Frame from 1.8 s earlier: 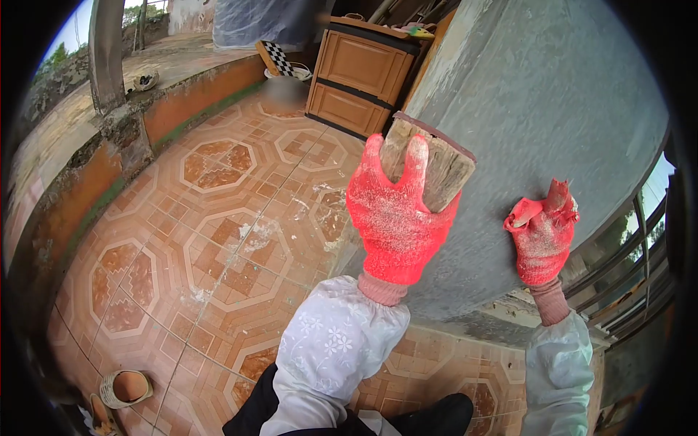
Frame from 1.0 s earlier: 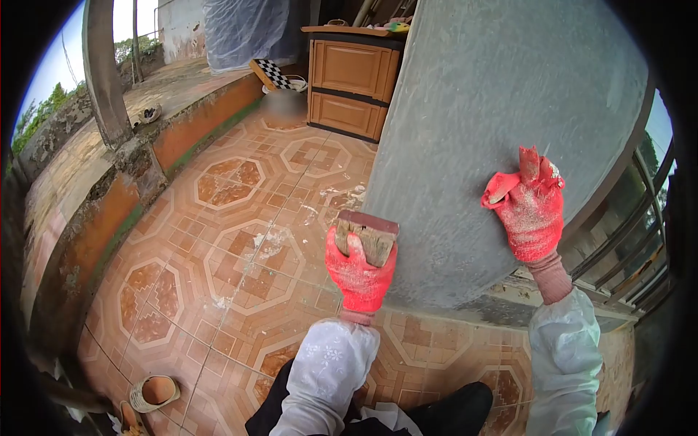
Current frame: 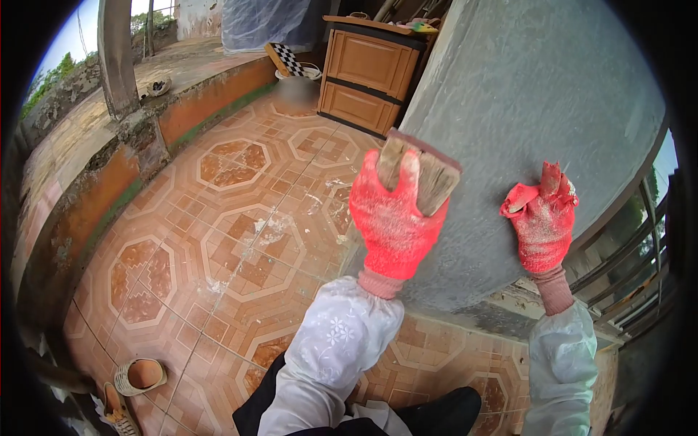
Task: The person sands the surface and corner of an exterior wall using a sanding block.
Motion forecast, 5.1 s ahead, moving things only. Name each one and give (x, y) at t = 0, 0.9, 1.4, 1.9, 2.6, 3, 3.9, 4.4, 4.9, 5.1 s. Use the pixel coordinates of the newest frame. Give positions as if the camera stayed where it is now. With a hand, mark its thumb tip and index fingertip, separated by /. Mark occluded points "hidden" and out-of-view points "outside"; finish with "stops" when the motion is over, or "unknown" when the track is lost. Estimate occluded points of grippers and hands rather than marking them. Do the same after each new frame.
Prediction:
wooden sanding block: (420, 172) (414, 186) (432, 183) (393, 227) (394, 231) (398, 236) (424, 228) (519, 207) (497, 267) (495, 268)
left hand: (435, 198)/(402, 160) (429, 210)/(401, 179) (444, 213)/(425, 174) (413, 236)/(380, 216) (417, 240)/(386, 219) (415, 247)/(386, 222) (449, 246)/(408, 214) (523, 247)/(525, 211) (491, 292)/(486, 250) (492, 294)/(491, 252)
right hand: (512, 206)/(534, 167) (515, 204)/(525, 187) (514, 203)/(522, 188) (518, 203)/(525, 194) (513, 205)/(538, 164) (512, 204)/(535, 165) (426, 274)/(441, 253) (471, 235)/(501, 226) (452, 277)/(494, 272) (444, 286)/(480, 280)

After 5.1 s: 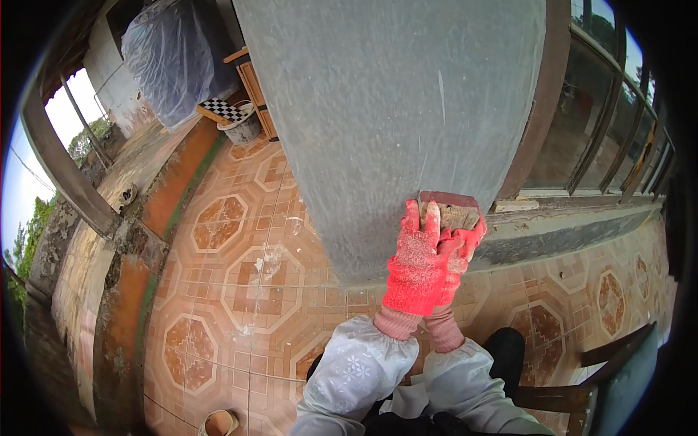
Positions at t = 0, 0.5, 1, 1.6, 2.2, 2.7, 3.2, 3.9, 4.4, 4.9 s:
wooden sanding block: (448, 214) (471, 196) (464, 229) (497, 183) (486, 165) (483, 210) (461, 240) (469, 221) (469, 244) (472, 218)
left hand: (456, 241)/(431, 202) (396, 242)/(386, 227) (364, 285)/(343, 274) (368, 278)/(339, 265) stops
right hand: (407, 252)/(441, 231) (447, 226)/(470, 214) (457, 234)/(490, 222) (485, 197)/(514, 188) (477, 194)/(516, 183) (489, 198)/(526, 188) (477, 234)/(509, 222) (475, 222)/(503, 210) (482, 235)/(509, 228) (481, 223)/(505, 208)

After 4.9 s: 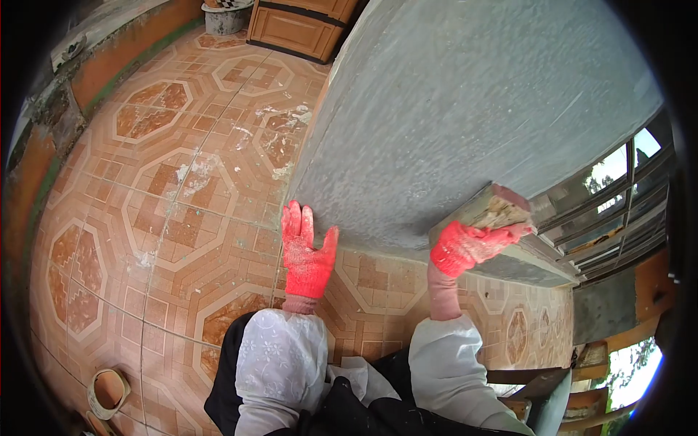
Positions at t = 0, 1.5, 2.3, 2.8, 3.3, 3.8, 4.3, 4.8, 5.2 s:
wooden sanding block: (485, 215) (567, 174) (488, 222) (522, 183) (527, 163) (478, 183) (454, 208) (479, 209) (455, 193)
left hand: (331, 231)/(307, 207) (332, 234)/(308, 210) (334, 234)/(308, 210) (329, 233)/(301, 210) (386, 267)/(372, 238) (483, 195)/(462, 179) (456, 216)/(466, 210) (474, 218)/(498, 213) (456, 205)/(464, 188)
right hand: (493, 224)/(523, 221) (571, 183)/(596, 182) (494, 224)/(523, 225) (519, 197)/(536, 197) (523, 168)/(565, 159) (551, 211)/(566, 194) (583, 102)/(590, 107) (588, 106)/(599, 106) (598, 105)/(608, 107)

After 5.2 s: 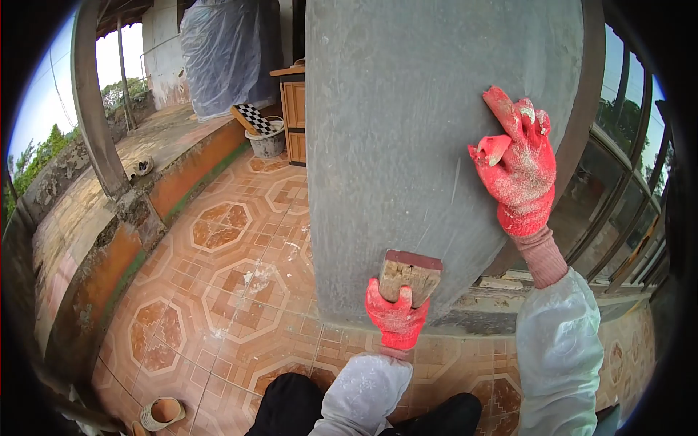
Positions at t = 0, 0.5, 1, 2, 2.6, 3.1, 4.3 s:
wooden sanding block: (409, 278) (404, 269) (395, 275) (338, 256) (311, 189) (300, 186) (312, 247)
left hand: (424, 285)/(401, 275) (416, 275)/(402, 266) (409, 283)/(394, 276) (364, 260)/(331, 249) (343, 215)/(297, 186) (331, 210)/(288, 185) (341, 248)/(305, 235)
right hand: (483, 153)/(489, 149) (462, 176)/(474, 172) (465, 173)/(461, 146) (464, 171)/(454, 126) (461, 172)/(462, 148) (461, 174)/(467, 162) (464, 172)/(476, 172)

